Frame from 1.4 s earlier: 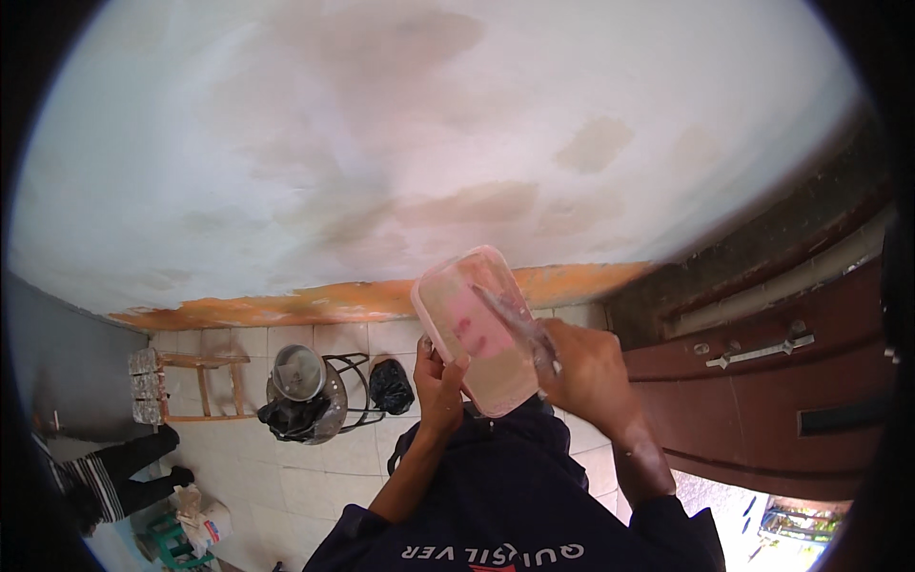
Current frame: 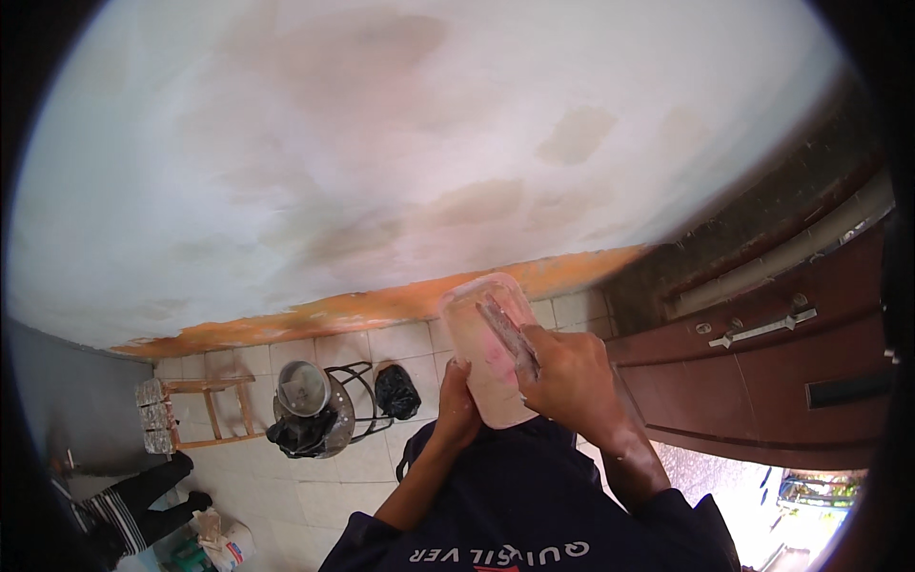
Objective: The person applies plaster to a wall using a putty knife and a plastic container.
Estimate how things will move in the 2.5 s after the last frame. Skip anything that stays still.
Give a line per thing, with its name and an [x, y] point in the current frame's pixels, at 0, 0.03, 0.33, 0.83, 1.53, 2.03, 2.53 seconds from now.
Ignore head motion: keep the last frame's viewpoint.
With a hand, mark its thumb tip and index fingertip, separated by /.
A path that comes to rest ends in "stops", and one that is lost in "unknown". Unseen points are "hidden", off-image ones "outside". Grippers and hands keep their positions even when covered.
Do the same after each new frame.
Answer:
pink rectangular plastic container: [495, 350] [496, 351] [493, 349] [500, 349] [496, 356] [490, 353] [470, 352]
red putty knife: [509, 337] [507, 338] [513, 364] [497, 357] [539, 331] [536, 332] [521, 346]
left hand: [462, 358]/[484, 345] [464, 360]/[482, 346] [466, 366]/[468, 345] [468, 362]/[479, 343] [458, 361]/[481, 346] [457, 360]/[472, 343] [434, 357]/[461, 345]
right hand: [525, 360]/[526, 337] [527, 361]/[528, 339] [530, 388]/[533, 378] [510, 381]/[519, 371] [557, 353]/[560, 343] [559, 351]/[558, 352] [540, 367]/[534, 351]

